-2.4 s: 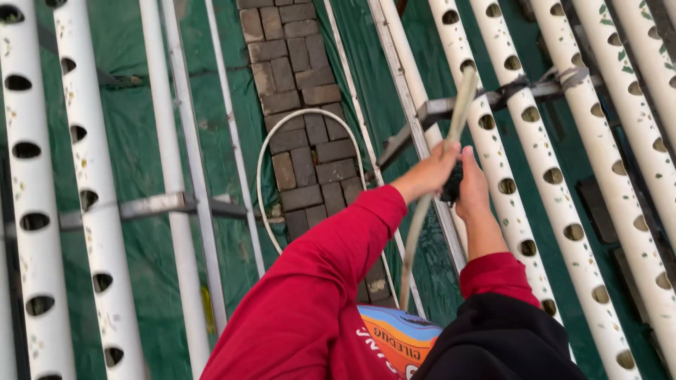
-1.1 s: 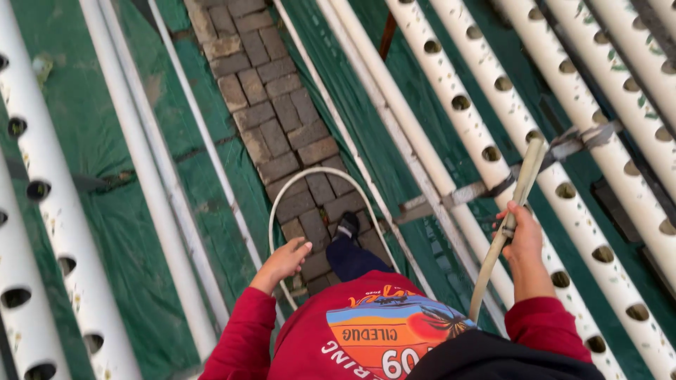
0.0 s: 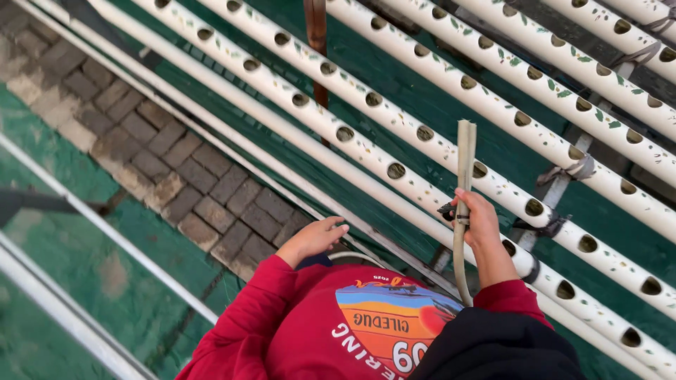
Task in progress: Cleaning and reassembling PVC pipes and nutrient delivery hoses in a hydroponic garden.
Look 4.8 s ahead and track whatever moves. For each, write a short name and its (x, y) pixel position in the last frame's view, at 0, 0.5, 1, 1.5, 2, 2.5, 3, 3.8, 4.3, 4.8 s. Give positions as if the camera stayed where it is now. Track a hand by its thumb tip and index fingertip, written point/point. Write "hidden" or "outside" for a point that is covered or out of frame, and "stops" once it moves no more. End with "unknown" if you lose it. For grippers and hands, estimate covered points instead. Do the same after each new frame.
pale flexible water hose: (462, 216) (399, 200) (404, 175) (371, 122) (345, 114) (341, 120) stops
dark green scouring pad: (448, 211) (470, 211) (493, 211) (516, 211) (420, 107) (412, 74) (426, 80) (408, 68) (397, 61) (406, 83)
left hand: (347, 227)/(343, 219) (388, 215)/(392, 209) (400, 179)/(402, 161) (369, 122)/(372, 115) (340, 115)/(347, 109) (337, 120)/(344, 113) stops
right hand: (461, 188)/(458, 199) (402, 176)/(401, 186) (418, 162)/(407, 170) (512, 200)/(522, 194) (416, 110)/(424, 99) (411, 64)/(421, 60) (423, 76)/(423, 82) (402, 66)/(399, 71) (394, 55)/(402, 58) (403, 88)/(410, 75)

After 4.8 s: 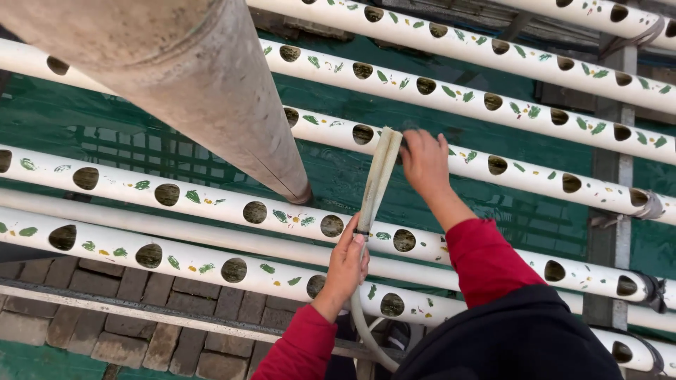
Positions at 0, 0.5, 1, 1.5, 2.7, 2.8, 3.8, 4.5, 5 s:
pale flexible water hose: (363, 227) (378, 219) (431, 217) (464, 220) (433, 215) (432, 215) (425, 216) (416, 207) (415, 210)
dark green scouring pad: (402, 144) (433, 140) (447, 127) (512, 146) (562, 158) (517, 146) (588, 177) (531, 155) (418, 133)
left hand: (361, 237)/(362, 213) (377, 226)/(375, 203) (431, 227)/(428, 204) (463, 223)/(455, 209) (435, 218)/(428, 203) (434, 218)/(427, 205) (427, 218)/(421, 207) (415, 208)/(415, 197) (413, 208)/(415, 203)
right hand: (402, 150)/(404, 134) (450, 157)/(437, 149) (449, 142)/(450, 122) (515, 151)/(514, 138) (566, 161)/(568, 146) (529, 155)/(529, 141) (595, 186)/(598, 169) (542, 163)/(535, 148) (403, 123)/(403, 136)

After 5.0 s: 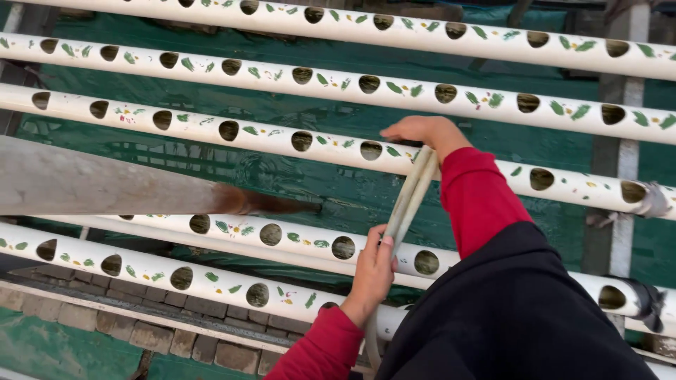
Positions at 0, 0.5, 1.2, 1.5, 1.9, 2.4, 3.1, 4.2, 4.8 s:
pale flexible water hose: (391, 236) (383, 234) (392, 234) (394, 236) (404, 236) (408, 239) (403, 236) (324, 231) (320, 226)
dark green scouring pad: (406, 141) (447, 150) (516, 164) (556, 172) (553, 185) (499, 175) hidden (425, 127) (318, 122)
left hand: (387, 236)/(393, 228) (382, 233)/(389, 225) (390, 236)/(397, 226) (391, 237)/(398, 228) (401, 236)/(406, 227) (406, 238)/(412, 229) (402, 235)/(405, 226) (323, 236)/(322, 226) (319, 232)/(320, 222)
right hand: (387, 134)/(391, 145) (458, 152)/(462, 163) (543, 144)/(545, 152) (557, 184)/(549, 170) (554, 190)/(559, 179) (499, 182)/(500, 166) (481, 160)/(484, 145) (418, 113)/(419, 115) (325, 130)/(317, 118)

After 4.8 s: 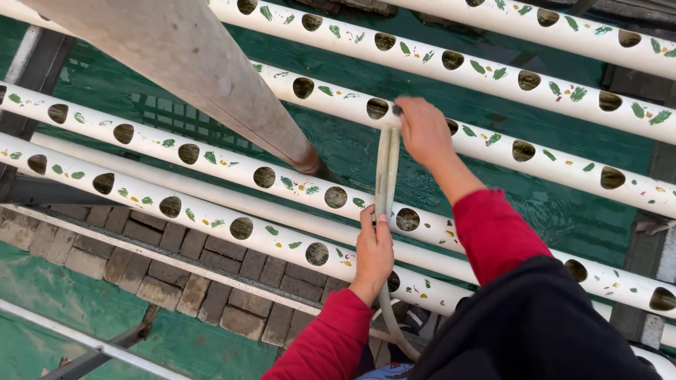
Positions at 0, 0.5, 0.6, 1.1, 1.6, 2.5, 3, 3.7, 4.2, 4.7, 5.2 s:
pale flexible water hose: (382, 211) (376, 209) (375, 207) (370, 207) (367, 211) (510, 266) (589, 270) (591, 303) (581, 311) stops
dark green scouring pad: (397, 109) (418, 173) (428, 177) (533, 181) (591, 205) (551, 216) (584, 225) (585, 219) (587, 220) hidden hidden
left hand: (383, 216)/(381, 207) (376, 212)/(377, 205) (376, 212)/(375, 204) (372, 212)/(371, 204) (368, 214)/(369, 209) (514, 271)/(504, 261) (598, 274)/(580, 265) (601, 311)/(580, 298) (591, 319)/(571, 307) stops
right hand: (402, 118)/(397, 104) (423, 172)/(414, 166) (431, 164)/(423, 156) (546, 183)/(546, 163) (615, 200)/(608, 179) (578, 214)/(556, 202) (603, 225)/(584, 209) (607, 223)/(583, 210) (617, 219)/(594, 207) (592, 215)/(590, 216) (592, 215)/(586, 215)

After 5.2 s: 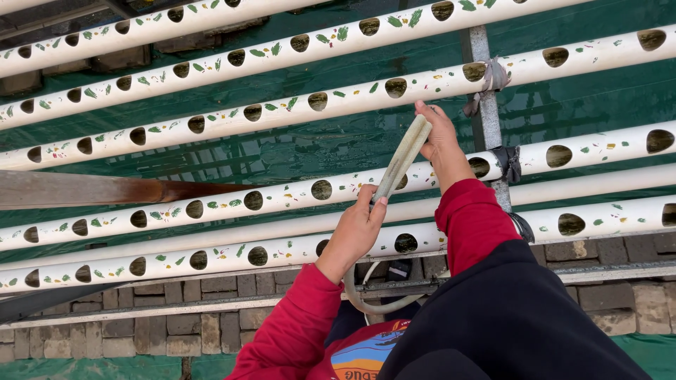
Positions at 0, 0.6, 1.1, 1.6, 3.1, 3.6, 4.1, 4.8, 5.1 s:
pale flexible water hose: (380, 195) (394, 167) (383, 157) (317, 170) (170, 191) (236, 183) (337, 180) (364, 187) (366, 188)
dark green scouring pad: hidden (434, 128) (434, 125) (435, 123) (447, 117) (446, 109) (449, 134) (464, 140) (467, 140)
left hand: (384, 199)/(379, 194) (397, 170)/(391, 166) (386, 157)/(383, 157) (316, 170)/(319, 174) (160, 189)/(172, 191) (230, 181)/(241, 181) (337, 182)/(340, 179) (364, 188)/(367, 184) (366, 189)/(368, 185)
right hand: (421, 104)/(420, 107) (453, 98)/(441, 111) (459, 101)/(440, 113) (461, 97)/(441, 112) (475, 91)/(454, 105) (471, 83)/(454, 96) (468, 111)/(454, 120) (476, 118)/(469, 126) (475, 120)/(468, 127)

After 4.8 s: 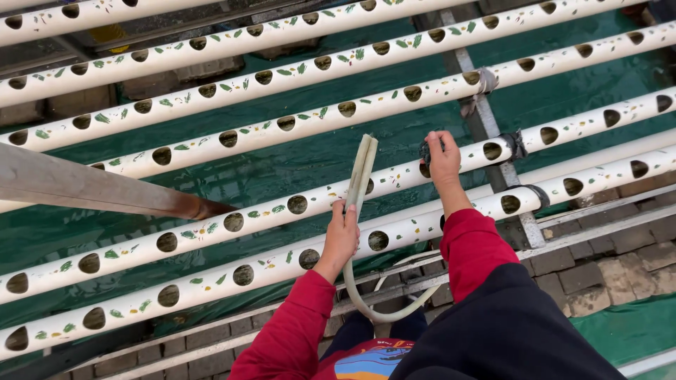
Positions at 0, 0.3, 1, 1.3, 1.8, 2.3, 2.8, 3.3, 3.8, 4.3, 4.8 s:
pale flexible water hose: (352, 206) (354, 206) (428, 164) (451, 150) (421, 159) (423, 169) (425, 169) (374, 174) (345, 193) (303, 209) (238, 232)
dark green scouring pad: (427, 152) (429, 152) (453, 158) (504, 95) (445, 72) (415, 98) (462, 78) (466, 122) (465, 123) (463, 119) (378, 165)
left hand: (353, 206)/(354, 204) (354, 207)/(355, 204) (431, 164)/(425, 165) (455, 149)/(447, 151) (424, 160)/(419, 157) (425, 171)/(420, 162) (428, 171)/(423, 160) (377, 174)/(374, 175) (346, 192)/(346, 193) (302, 209)/(305, 209) (237, 233)/(246, 234)
right hand: (432, 132)/(427, 140) (431, 134)/(427, 142) (465, 132)/(451, 141) (502, 98)/(506, 79) (446, 74)/(445, 68) (420, 97)/(419, 88) (472, 80)/(468, 71) (467, 119)/(464, 111) (464, 118)/(461, 111) (460, 114)/(459, 107) (377, 156)/(374, 151)

